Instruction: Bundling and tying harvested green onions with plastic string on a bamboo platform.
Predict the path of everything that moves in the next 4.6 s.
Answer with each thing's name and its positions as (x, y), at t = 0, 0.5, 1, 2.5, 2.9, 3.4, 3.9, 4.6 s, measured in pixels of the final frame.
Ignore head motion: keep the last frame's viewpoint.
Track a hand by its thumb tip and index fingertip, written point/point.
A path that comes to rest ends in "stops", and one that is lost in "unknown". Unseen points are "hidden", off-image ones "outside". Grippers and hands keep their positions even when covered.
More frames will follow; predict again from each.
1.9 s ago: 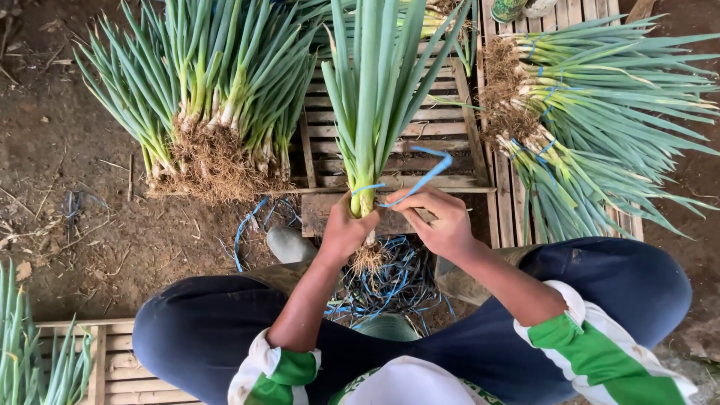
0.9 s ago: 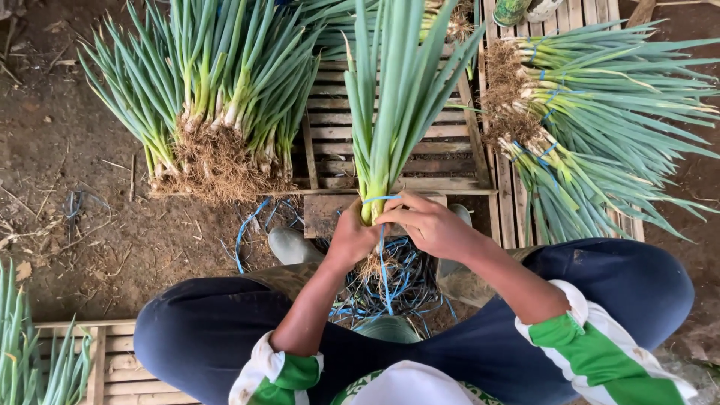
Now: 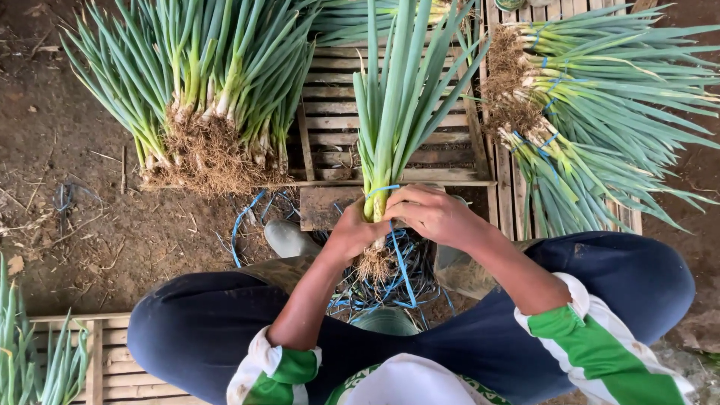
bunch of green onions: (387, 135) (382, 140) (371, 136) (377, 166) stops
blue plastic string: (388, 191) (396, 196) (387, 200) (385, 209) (389, 210) (389, 212) (385, 210) (380, 214)
left hand: (398, 226)/(392, 205) (398, 225)/(388, 203) (397, 219)/(375, 206) (395, 231)/(374, 213) (373, 221)/(368, 232) (375, 212)/(374, 196) (381, 211)/(381, 209) (379, 220)/(381, 217)
right hand: (395, 214)/(389, 218) (396, 192)/(401, 187) (383, 209)/(382, 197) (380, 212)/(380, 211) (383, 214)/(383, 215) (388, 211)/(386, 213) stops

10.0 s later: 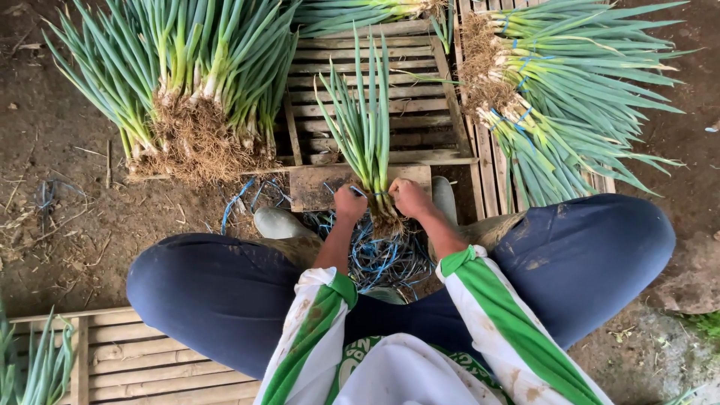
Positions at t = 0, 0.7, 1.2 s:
right hand: (395, 192)/(392, 194) (384, 188)/(384, 188) (380, 191)/(379, 190)

